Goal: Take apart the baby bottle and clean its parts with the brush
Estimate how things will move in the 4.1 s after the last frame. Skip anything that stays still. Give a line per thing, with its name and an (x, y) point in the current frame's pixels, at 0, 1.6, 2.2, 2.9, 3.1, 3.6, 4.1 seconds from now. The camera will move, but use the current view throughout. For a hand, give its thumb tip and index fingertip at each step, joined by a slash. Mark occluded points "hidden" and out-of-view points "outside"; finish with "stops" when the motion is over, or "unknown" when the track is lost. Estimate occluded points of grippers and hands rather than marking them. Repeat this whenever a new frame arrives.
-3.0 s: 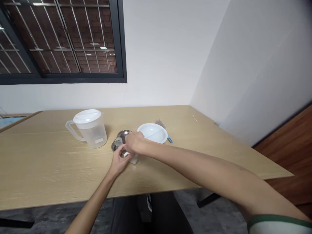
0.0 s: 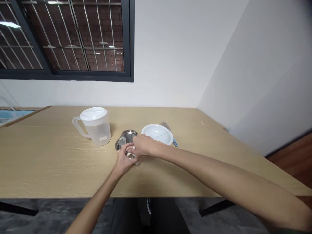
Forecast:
baby bottle with white handles: hidden (132, 164) (126, 167) (136, 165) stops
clear dome bottle cap: (122, 141) (122, 141) (123, 137) (139, 152) stops
white screw collar ring: (134, 150) (132, 157) (126, 161) (137, 156) stops
clear silicone nipple: hidden (133, 154) (125, 157) (137, 153) stops
right hand: (131, 151)/(137, 150) (138, 135)/(137, 141) (120, 141)/(124, 135) (141, 158)/(140, 141) (140, 160)/(139, 144) (140, 158)/(138, 147) (140, 158)/(138, 148)

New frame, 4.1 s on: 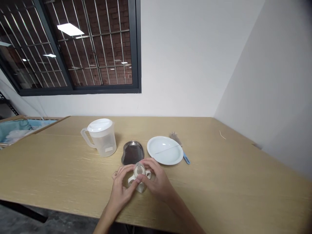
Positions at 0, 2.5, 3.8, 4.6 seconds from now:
baby bottle with white handles: (140, 184) (146, 174) stops
clear dome bottle cap: (139, 170) (146, 161) stops
white screw collar ring: (139, 173) (146, 166) stops
clear silicone nipple: (139, 169) (146, 161) stops
left hand: (138, 179)/(136, 170) (125, 153)/(123, 166) (137, 149)/(134, 156) (138, 150)/(134, 156)
right hand: (141, 176)/(140, 165) (209, 129)/(209, 128) (189, 141)/(193, 151) (188, 144)/(183, 143)

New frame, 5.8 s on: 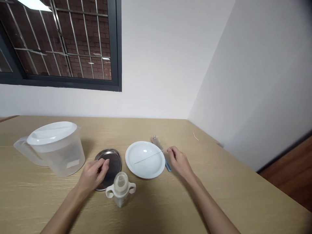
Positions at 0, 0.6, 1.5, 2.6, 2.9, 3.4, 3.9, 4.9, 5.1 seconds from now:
clear dome bottle cap: (121, 181) (121, 181) (121, 180) (120, 179) (120, 179) (121, 180) (120, 180) (151, 153) (159, 149)
left hand: (108, 163)/(105, 170) (107, 166)/(102, 175) (122, 205)/(123, 178) (122, 201)/(119, 178) (122, 201)/(119, 179) (119, 202)/(119, 178) (120, 202)/(119, 179) (121, 209)/(124, 169) (123, 206)/(124, 168)
right hand: (169, 149)/(168, 153) (175, 148)/(174, 154) (121, 192)/(120, 179) (119, 189)/(117, 181) (119, 189)/(118, 181) (118, 190)/(115, 179) (116, 187)/(117, 181) (146, 157)/(152, 142) (155, 153)/(161, 142)

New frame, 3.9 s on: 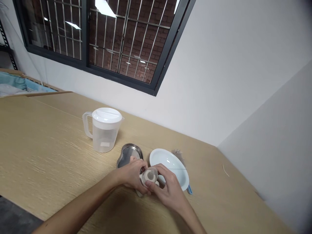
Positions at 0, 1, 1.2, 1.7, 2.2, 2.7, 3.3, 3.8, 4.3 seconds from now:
clear dome bottle cap: (151, 175) (185, 165) (192, 164) (178, 167) (170, 169) (172, 177) (173, 178) (174, 178) hidden
left hand: (146, 195)/(146, 174) (149, 201)/(153, 167) (150, 200)/(153, 167) (147, 193)/(150, 162) (148, 161)/(147, 159) (148, 177)/(147, 165) (146, 191)/(148, 171) (147, 193)/(148, 171) (148, 193)/(149, 172)
right hand: (149, 181)/(149, 176) (182, 167)/(188, 155) (188, 166)/(196, 159) (177, 171)/(180, 160) (171, 173)/(174, 162) (171, 174)/(174, 178) (172, 174)/(175, 177) (173, 173)/(176, 177) (151, 183)/(156, 170)

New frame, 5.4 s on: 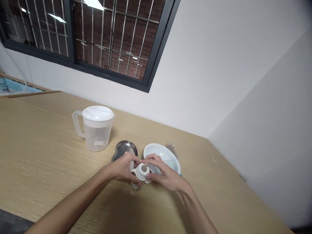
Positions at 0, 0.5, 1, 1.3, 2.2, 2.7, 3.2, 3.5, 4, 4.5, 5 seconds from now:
white screw collar ring: (143, 171) (143, 171) (151, 163) (155, 158) (156, 159) (156, 159) (158, 158) (157, 159) (164, 155) (165, 157) (162, 167)
clear silicone nipple: (144, 168) (144, 168) (153, 159) (157, 154) (158, 155) (158, 154) (160, 153) (160, 154) (156, 161) (155, 156) (154, 155)
bottle straw with round disc: hidden hidden (146, 171) (149, 168) (152, 166) (152, 166) (152, 165) (151, 165) (151, 166) (151, 162) (150, 160)
left hand: (140, 188)/(140, 170) (140, 187)/(140, 169) (140, 188)/(141, 168) (142, 189)/(146, 164) (152, 171)/(149, 172) (152, 171)/(149, 173) (152, 170)/(149, 172) (151, 168)/(149, 171) (151, 169)/(148, 172) (150, 166)/(149, 168) (149, 164)/(148, 167)
right hand: (147, 177)/(141, 162) (152, 173)/(154, 153) (151, 167)/(152, 154) (159, 160)/(156, 152) (159, 161)/(152, 159) (162, 157)/(152, 160) (164, 155)/(153, 158) (163, 156)/(153, 157) (170, 153)/(162, 153) (163, 160)/(166, 153) (160, 167)/(162, 163)

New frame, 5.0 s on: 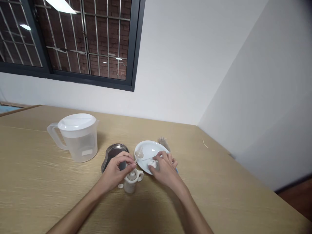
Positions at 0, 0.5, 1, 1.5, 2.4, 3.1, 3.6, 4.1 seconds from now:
clear silicone nipple: (139, 153) (139, 155) (148, 163) (148, 164) (149, 164) (153, 161) hidden hidden
bottle straw with round disc: (136, 160) (136, 161) (141, 164) (140, 164) (141, 164) (136, 158) (141, 162) (157, 155)
left hand: (135, 164)/(135, 167) (136, 164)/(137, 167) (137, 166)/(138, 170) (136, 166)/(137, 169) (137, 166)/(138, 170) (135, 164)/(137, 166) (138, 168)/(140, 172) (139, 173)/(139, 156)
right hand: (151, 164)/(153, 159) (148, 160)/(145, 154) (144, 169)/(144, 159) (147, 170)/(145, 158) (149, 168)/(148, 156) (152, 160)/(152, 150) (139, 170)/(141, 157) (154, 156)/(155, 150)

